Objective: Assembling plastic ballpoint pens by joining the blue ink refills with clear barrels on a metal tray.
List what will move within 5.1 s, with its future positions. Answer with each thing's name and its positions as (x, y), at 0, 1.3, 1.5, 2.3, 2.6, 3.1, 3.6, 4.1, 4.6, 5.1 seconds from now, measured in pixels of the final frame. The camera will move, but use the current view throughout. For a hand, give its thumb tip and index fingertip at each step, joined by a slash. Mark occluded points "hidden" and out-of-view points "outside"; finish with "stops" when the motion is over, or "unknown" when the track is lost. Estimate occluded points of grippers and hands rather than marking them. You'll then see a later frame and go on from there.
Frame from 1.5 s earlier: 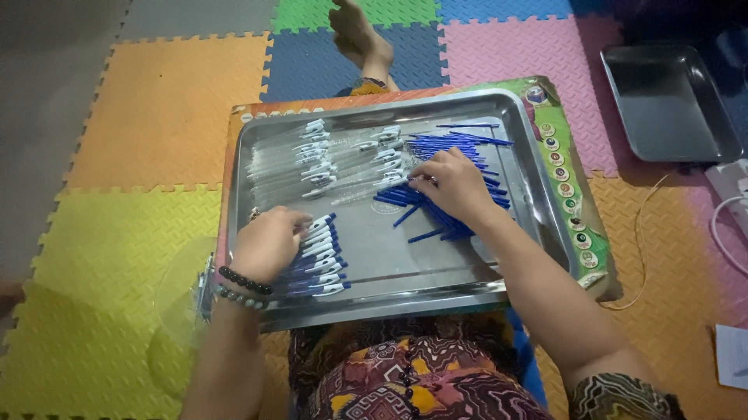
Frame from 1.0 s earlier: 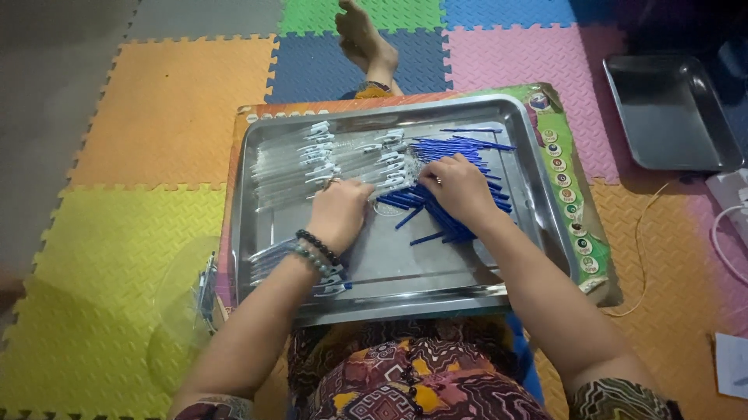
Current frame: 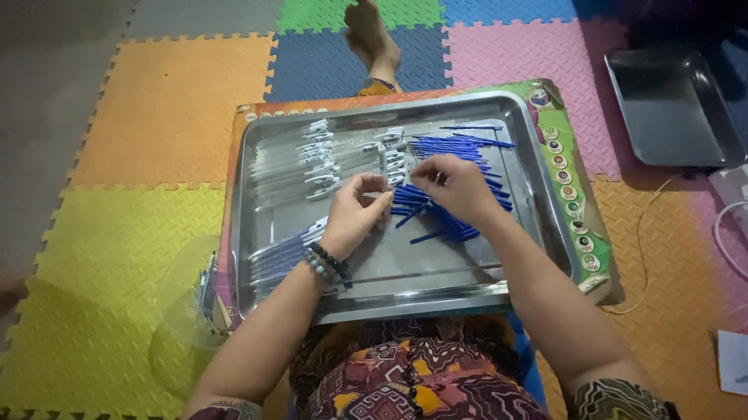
clear pen barrel with white clip: (385, 190) (386, 192) (386, 191) (396, 199) (396, 199) (392, 195) (384, 196) (385, 201) (384, 201) (400, 217)
thin blue ink refill: hidden hidden hidden hidden hidden hidden hidden hidden (467, 159) (458, 141)
left hand: (390, 196)/(385, 180) (392, 195)/(386, 182) (393, 194)/(387, 181) (394, 214)/(398, 195) (395, 214)/(397, 195) (399, 208)/(395, 188) (385, 190)/(385, 172) (382, 191)/(387, 177) (383, 193)/(385, 178) (402, 214)/(408, 195)
right hand: (417, 181)/(415, 174) (396, 190)/(398, 179) (401, 187)/(402, 181) (421, 161)/(427, 155) (418, 165)/(425, 159) (435, 157)/(438, 152) (466, 180)/(464, 176) (467, 176)/(468, 173) (448, 158)/(445, 146) (470, 130)/(487, 106)

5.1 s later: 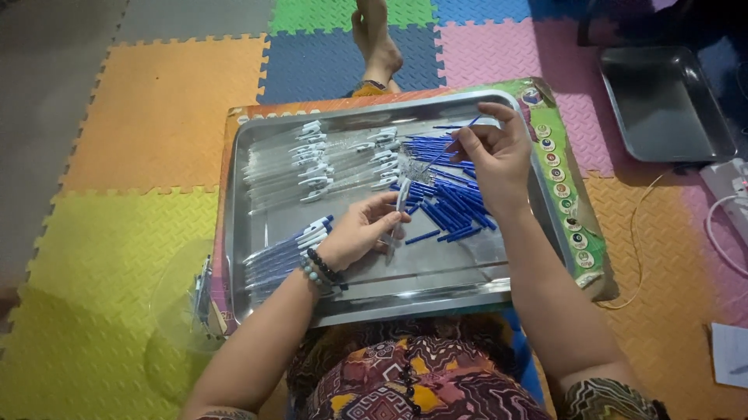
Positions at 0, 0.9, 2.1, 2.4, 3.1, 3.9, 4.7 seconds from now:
clear pen barrel with white clip: (397, 217) (387, 210) (391, 217) (394, 223) (394, 220) (393, 221) (289, 220)
thin blue ink refill: (453, 141) (387, 215) (390, 221) (392, 227) (391, 224) (390, 224) hidden
short blue pen plunger: hidden (412, 191) (418, 173) (420, 174) (416, 176) (413, 179) (322, 209)
left hand: (399, 214)/(405, 195) (385, 201)/(390, 178) (393, 213)/(399, 193) (397, 223)/(405, 201) (395, 220)/(404, 197) (395, 218)/(405, 198) (276, 229)/(296, 217)
right hand: (465, 130)/(482, 106) (416, 193)/(409, 185) (432, 171)/(419, 168) (422, 171)/(425, 156) (420, 171)/(421, 166) (416, 178)/(415, 181) (437, 167)/(436, 164)

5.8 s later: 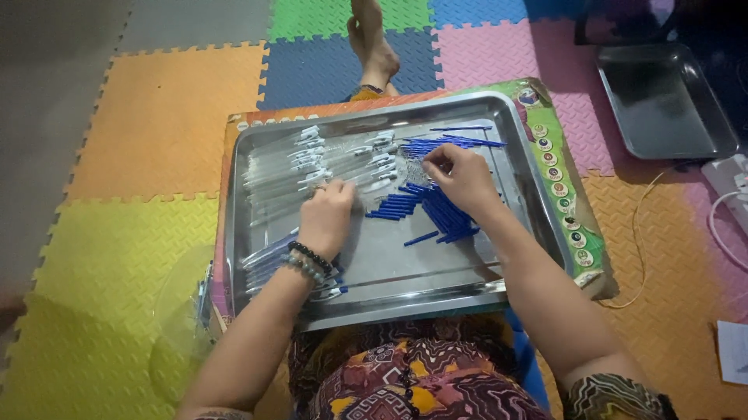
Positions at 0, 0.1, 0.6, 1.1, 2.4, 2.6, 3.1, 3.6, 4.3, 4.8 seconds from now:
clear pen barrel with white clip: (354, 192) (356, 185) (380, 186) (382, 187) (381, 188) (383, 187) (406, 213) (403, 209) (387, 211) (389, 214)
left hand: (345, 195)/(350, 192) (345, 193)/(351, 173) (385, 189)/(379, 179) (390, 190)/(380, 179) (391, 192)/(381, 181) (393, 193)/(382, 182) (411, 222)/(411, 205) (406, 220)/(407, 200) (388, 216)/(392, 193) (388, 225)/(393, 201)
right hand: (429, 168)/(428, 162) (429, 173)/(427, 163) (422, 163)/(423, 165) (395, 188)/(394, 174) (407, 183)/(407, 168) (408, 175)/(410, 168) (423, 153)/(427, 150) (420, 172)/(420, 171) (452, 169)/(454, 160) (433, 164)/(425, 161)

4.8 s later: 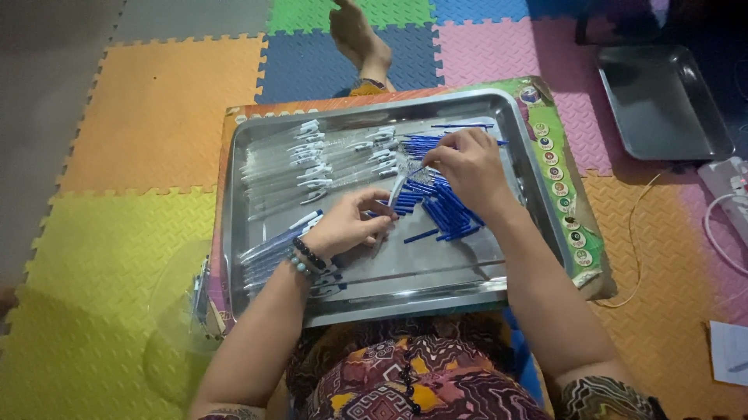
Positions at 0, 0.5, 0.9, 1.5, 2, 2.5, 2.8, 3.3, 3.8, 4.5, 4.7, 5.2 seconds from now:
clear pen barrel with white clip: (389, 211) (386, 217) (371, 201) (375, 214) (379, 225) (391, 220) (390, 220) (390, 219) (331, 204) (282, 222) (289, 222) hidden
thin blue ink refill: (429, 162) (390, 203) (372, 209) (373, 218) (376, 228) (389, 225) (388, 224) (388, 224) hidden hidden hidden hidden
short blue pen plunger: hidden hidden (394, 216) (403, 171) (411, 179) (410, 181) (408, 181) (408, 182) (368, 176) (316, 201) (321, 204) hidden
left hand: (388, 222)/(393, 197) (382, 233)/(391, 209) (377, 209)/(376, 186) (379, 221)/(381, 197) (380, 230)/(388, 209) (390, 229)/(398, 206) (391, 227)/(397, 205) (394, 228)/(402, 205) (329, 212)/(344, 188) (291, 204)/(299, 195) (302, 210)/(303, 207) (307, 218)/(307, 209)
right hand: (433, 160)/(426, 158) (404, 180)/(391, 164) (393, 223)/(396, 211) (420, 170)/(414, 166) (422, 169)/(416, 164) (415, 170)/(416, 169) (412, 178)/(409, 180) (410, 181)/(409, 181) (428, 182)/(427, 177) (424, 185)/(418, 179) (424, 182)/(416, 173) (425, 183)/(415, 173)

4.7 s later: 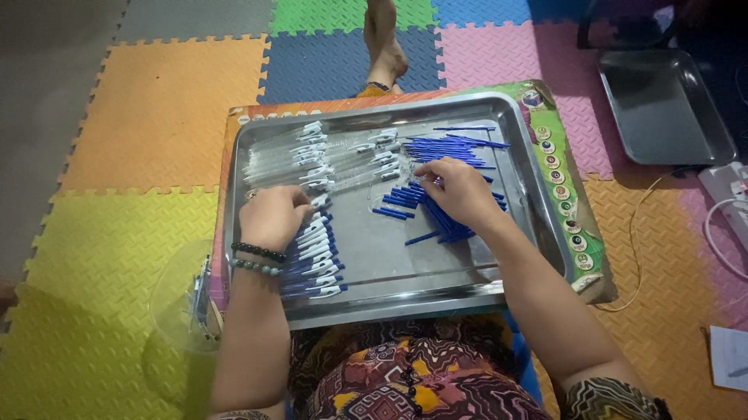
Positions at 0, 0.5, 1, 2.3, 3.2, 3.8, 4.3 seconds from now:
clear pen barrel with white clip: hidden hidden (357, 197) (384, 225) (392, 228) (391, 240) (391, 234)
thin blue ink refill: hidden hidden hidden hidden (444, 156) (422, 171) (398, 209)
left hand: (305, 210)/(306, 207) (310, 218)/(310, 209) (365, 190)/(368, 175) (388, 199)/(393, 190) (396, 212)/(398, 198) (397, 219)/(403, 205) (392, 215)/(400, 197)
right hand: (427, 184)/(419, 175) (428, 184)/(418, 174) (409, 201)/(403, 192) (431, 168)/(432, 162) (435, 164)/(431, 154) (420, 175)/(412, 175) (407, 185)/(394, 172)

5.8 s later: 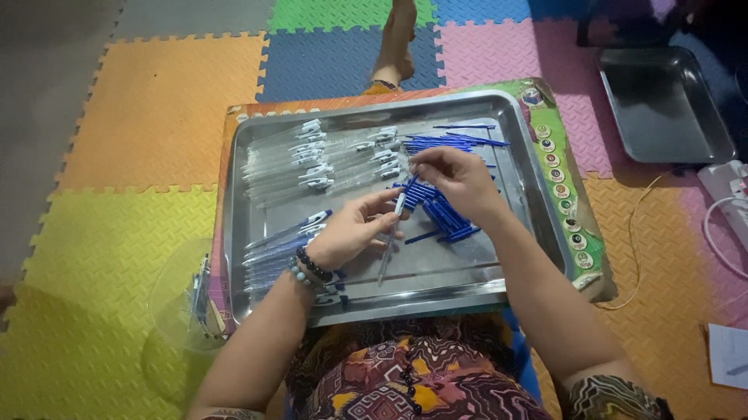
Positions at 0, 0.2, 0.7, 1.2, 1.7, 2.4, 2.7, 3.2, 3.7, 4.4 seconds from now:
clear pen barrel with white clip: (390, 236) (393, 236) (393, 235) (393, 234) (394, 237) (357, 208) (292, 216) hidden hidden hidden
clear pen barrel with white clip: hidden hidden hidden hidden hidden hidden hidden (292, 186) (312, 180) (382, 218)
short blue pen plunger: (411, 183) (413, 184) (408, 187) (406, 191) (408, 192) (373, 170) hidden hidden hidden hidden
left hand: (395, 216)/(401, 190) (398, 218)/(406, 200) (397, 216)/(406, 200) (397, 215)/(405, 199) (397, 215)/(407, 200) (370, 197)/(371, 173) (293, 209)/(310, 202) (299, 193)/(304, 186) (318, 182)/(324, 167) (387, 206)/(391, 196)
right hand: (422, 168)/(414, 161) (420, 169)/(421, 160) (414, 180)/(409, 177) (404, 190)/(403, 189) (404, 191)/(407, 192) (436, 162)/(437, 155) (441, 166)/(441, 163) (441, 168)/(441, 166) (418, 167)/(413, 164) (411, 170)/(405, 166)

